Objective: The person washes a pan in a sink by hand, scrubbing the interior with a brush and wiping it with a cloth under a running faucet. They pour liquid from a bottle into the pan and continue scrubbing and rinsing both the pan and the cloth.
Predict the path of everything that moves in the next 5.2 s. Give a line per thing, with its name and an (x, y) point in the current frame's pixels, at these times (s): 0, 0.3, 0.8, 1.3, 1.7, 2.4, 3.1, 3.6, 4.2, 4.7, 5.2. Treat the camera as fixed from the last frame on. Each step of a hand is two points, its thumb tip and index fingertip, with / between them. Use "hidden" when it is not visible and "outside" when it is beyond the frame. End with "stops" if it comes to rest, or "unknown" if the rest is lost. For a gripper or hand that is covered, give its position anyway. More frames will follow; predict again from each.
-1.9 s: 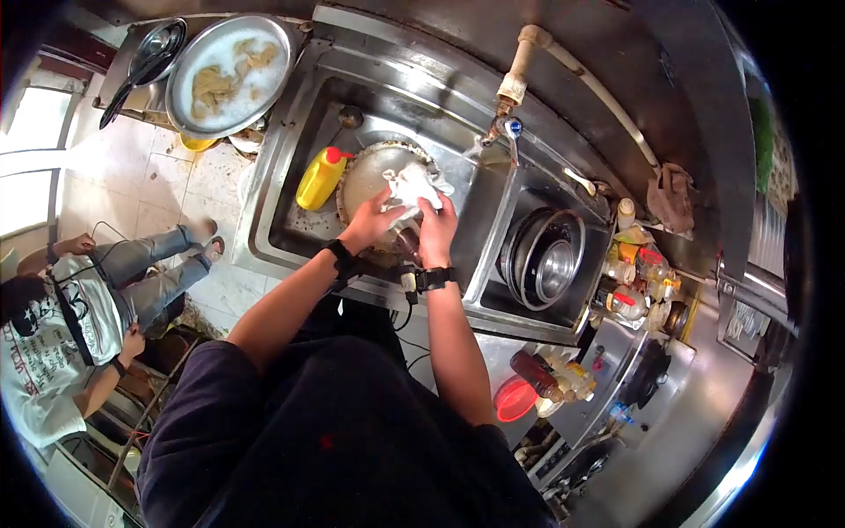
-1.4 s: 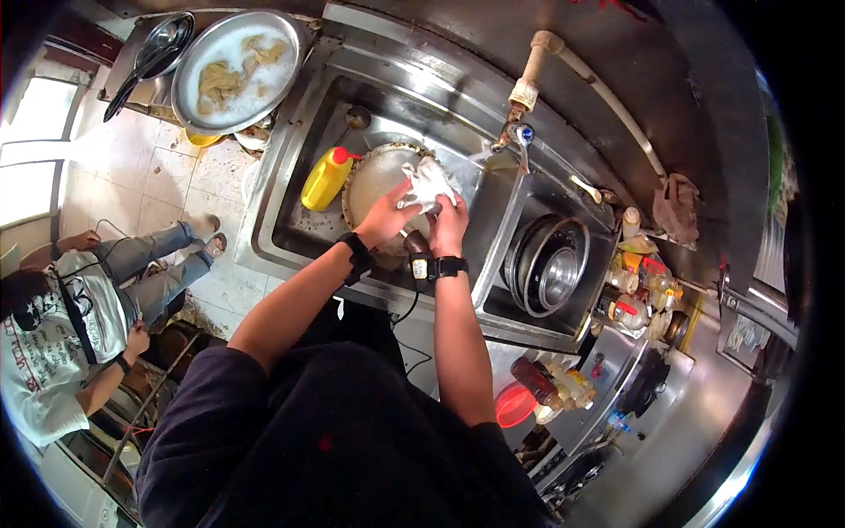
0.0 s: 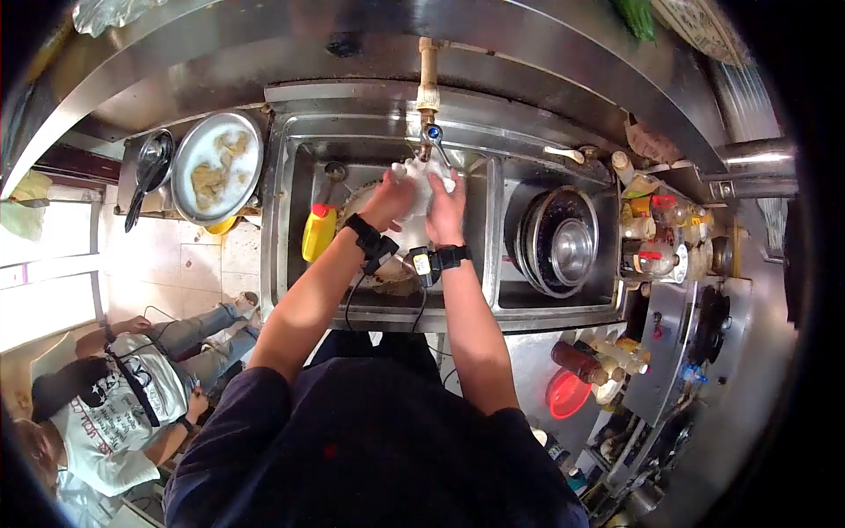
white cloth: (420, 182) (420, 176) (418, 164) (424, 174) (414, 178) (403, 185) (411, 189) (411, 181) (411, 177) (413, 168) (415, 178)
left hand: (419, 187)/(410, 181) (411, 165)/(418, 176) (401, 160)/(429, 162) (402, 170)/(416, 167) (396, 177)/(406, 174) (391, 180)/(398, 184) (398, 164)/(409, 169) (401, 171)/(405, 178) (399, 172)/(394, 181) (401, 161)/(402, 164) (404, 162)/(413, 178)
right hand: (434, 176)/(447, 170) (411, 182)/(423, 167) (411, 195)/(418, 167) (425, 177)/(438, 163) (405, 182)/(418, 168) (402, 183)/(412, 175) (418, 178)/(429, 165) (403, 185)/(402, 172) (405, 178)/(409, 178) (413, 167)/(415, 159) (409, 166)/(415, 169)

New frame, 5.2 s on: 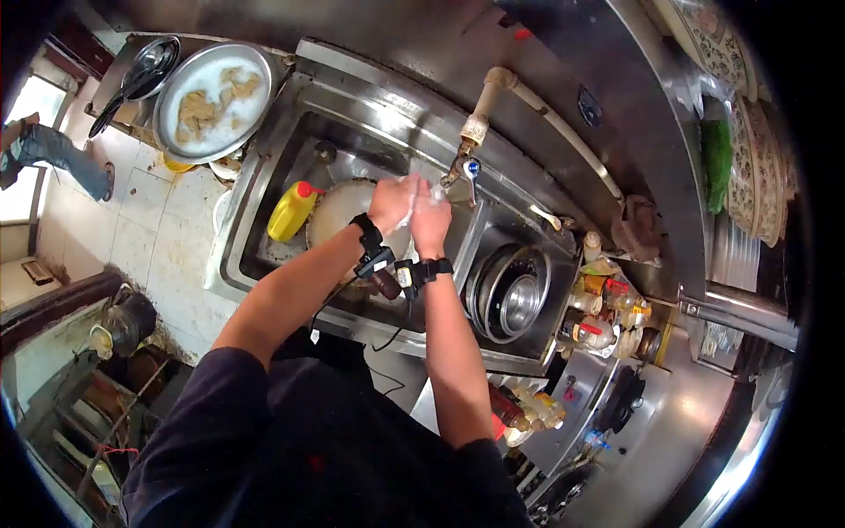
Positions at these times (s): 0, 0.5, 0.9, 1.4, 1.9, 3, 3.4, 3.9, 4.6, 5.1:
white cloth: (419, 195) (420, 193) (414, 203) (423, 197) (423, 196) (416, 178) (405, 175) (402, 167) (414, 204) (417, 206)
left hand: (413, 175)/(413, 193) (415, 185)/(403, 190) (404, 182)/(406, 182) (412, 178)/(417, 189) (405, 189)/(404, 178) (397, 182)/(391, 150) (391, 176)/(386, 147) (386, 167)/(380, 146) (415, 180)/(417, 181) (413, 183)/(404, 187)
right hand: (422, 183)/(422, 187) (423, 183)/(420, 194) (442, 190)/(444, 184) (428, 195)/(436, 186) (445, 199)/(444, 192) (462, 182)/(446, 166) (429, 174)/(425, 163) (429, 162)/(423, 155) (437, 190)/(426, 179) (439, 193)/(430, 184)

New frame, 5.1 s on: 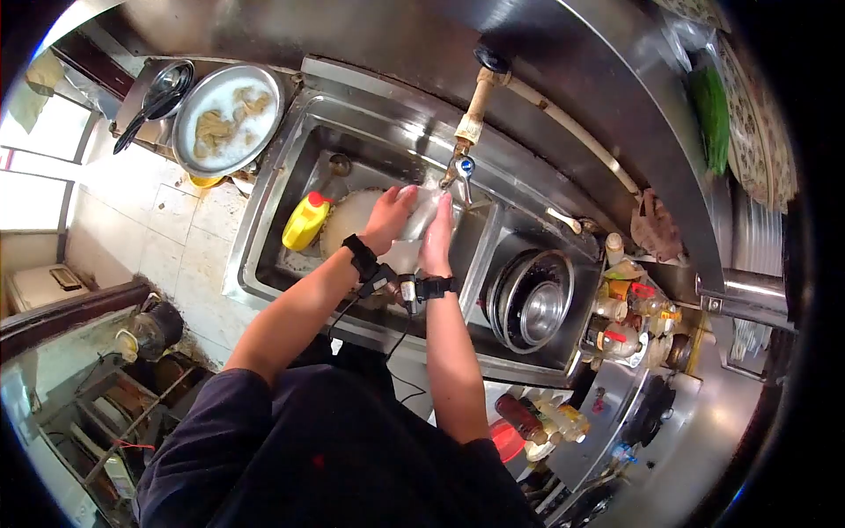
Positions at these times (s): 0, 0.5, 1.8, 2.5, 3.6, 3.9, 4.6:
white cloth: (422, 211) (413, 216) (422, 205) (425, 204) (409, 229) (419, 218) (416, 212)
left hand: (414, 188)/(410, 193) (408, 205)/(403, 212) (410, 201)/(410, 191) (419, 193)/(412, 200) (388, 200)/(390, 200) (364, 207)/(367, 206) (363, 220)/(372, 220)
right hand: (443, 197)/(435, 189) (431, 201)/(420, 200) (428, 209)/(437, 192) (427, 193)/(425, 198) (417, 240)/(426, 223) (423, 228)/(443, 211) (412, 216)/(441, 201)

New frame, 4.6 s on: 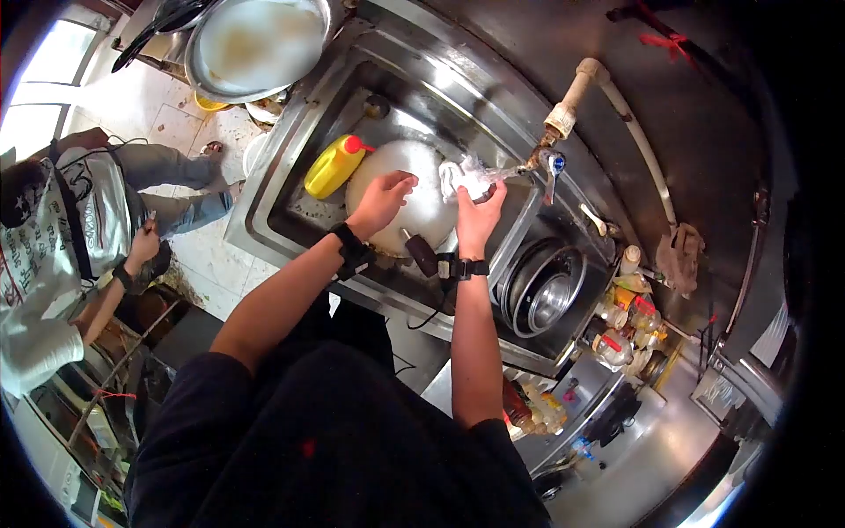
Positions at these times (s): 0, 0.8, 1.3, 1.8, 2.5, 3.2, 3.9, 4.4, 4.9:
white cloth: (466, 182) (466, 186) (512, 241) (478, 223) (479, 209) (487, 187) (484, 189) (475, 185) (469, 182)
left hand: (408, 180)/(416, 181) (419, 192)/(424, 194) (495, 186)/(505, 170) (482, 229)/(496, 168) (461, 209)/(455, 182) (477, 203)/(476, 157) (478, 188)/(480, 164) (484, 177)/(466, 160) (474, 171)/(462, 170)
right hand: (462, 187)/(495, 177) (488, 184)/(497, 183) (558, 241)/(551, 230) (516, 217)/(499, 199) (494, 214)/(488, 192) (503, 201)/(506, 182) (513, 184)/(501, 166) (497, 172)/(476, 164) (488, 169)/(463, 169)

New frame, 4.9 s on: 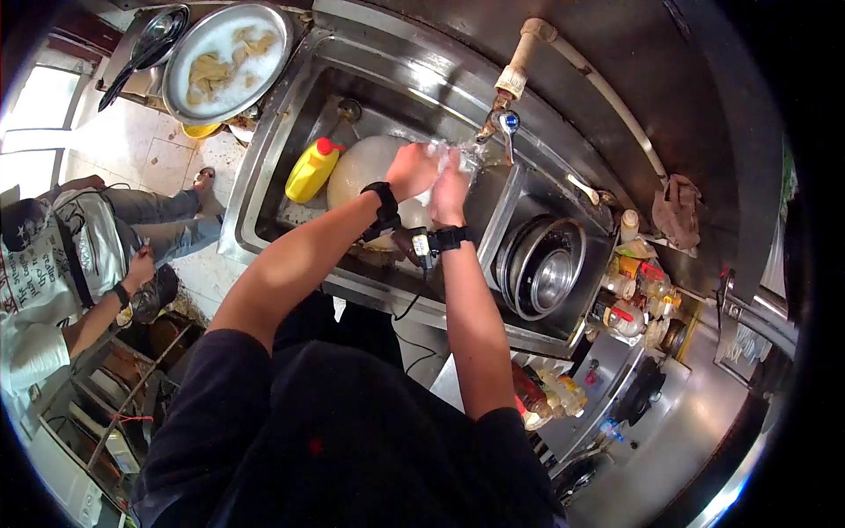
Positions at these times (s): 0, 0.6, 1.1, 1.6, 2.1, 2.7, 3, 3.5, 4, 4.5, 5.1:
white cloth: (440, 165) (437, 170) (434, 176) (445, 173) (447, 160) (403, 167) (357, 175) (332, 183) (325, 198) (328, 220) (329, 226)
left hand: (442, 153)/(432, 155) (440, 147)/(434, 149) (445, 146)/(435, 155) (456, 142)/(441, 132) (448, 139)/(447, 143) (402, 141)/(389, 147) (342, 143)/(336, 147) (313, 152)/(319, 157) (307, 169)/(312, 169) (313, 188)/(317, 188) (316, 197)/(324, 195)
right hand: (456, 149)/(433, 153) (472, 148)/(445, 142) (455, 152)/(439, 150) (469, 147)/(449, 140) (455, 140)/(443, 146) (424, 233)/(447, 221) (395, 257)/(418, 251) (405, 250)/(426, 246) (407, 208)/(427, 208) (376, 234)/(397, 232) (377, 241)/(396, 237)

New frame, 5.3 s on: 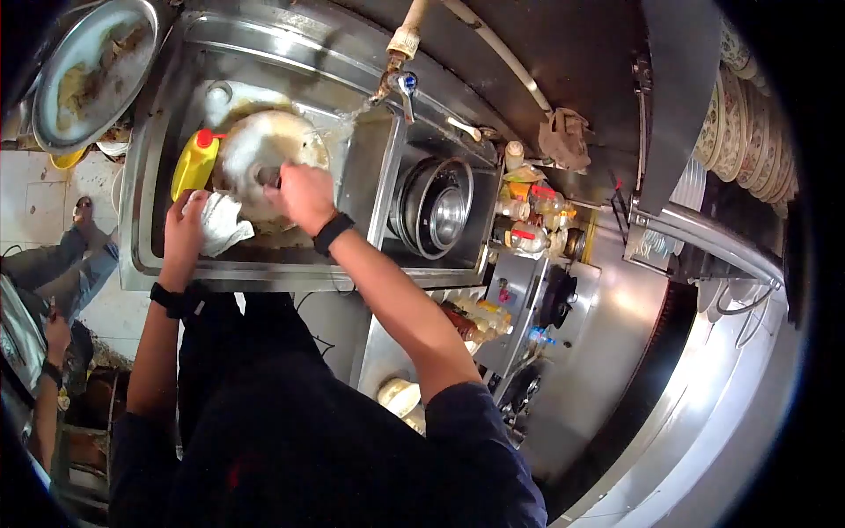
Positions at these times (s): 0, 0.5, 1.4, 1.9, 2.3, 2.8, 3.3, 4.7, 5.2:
white cloth: (222, 223) (211, 227) (130, 236) (143, 217) (125, 224) (169, 243) (255, 230) (255, 245) (254, 245)
pan with brown handle: (273, 164) (268, 164) (284, 163) (270, 152) (269, 157) (295, 163) (306, 176) stops
left hand: (200, 192)/(205, 190) (189, 199)/(195, 197) (71, 224)/(91, 182) (51, 249)/(70, 184) (31, 276)/(46, 196) (107, 208)/(107, 167) (240, 186)/(235, 173) (246, 206)/(241, 195) (237, 212)/(234, 202)
right hand: (271, 194)/(289, 187) (266, 214)/(279, 203) (280, 203)/(300, 199) (275, 215)/(294, 207) (275, 216)/(296, 208) (275, 208)/(293, 196) (280, 211)/(294, 207) (292, 204)/(312, 192) (302, 236)/(317, 229)

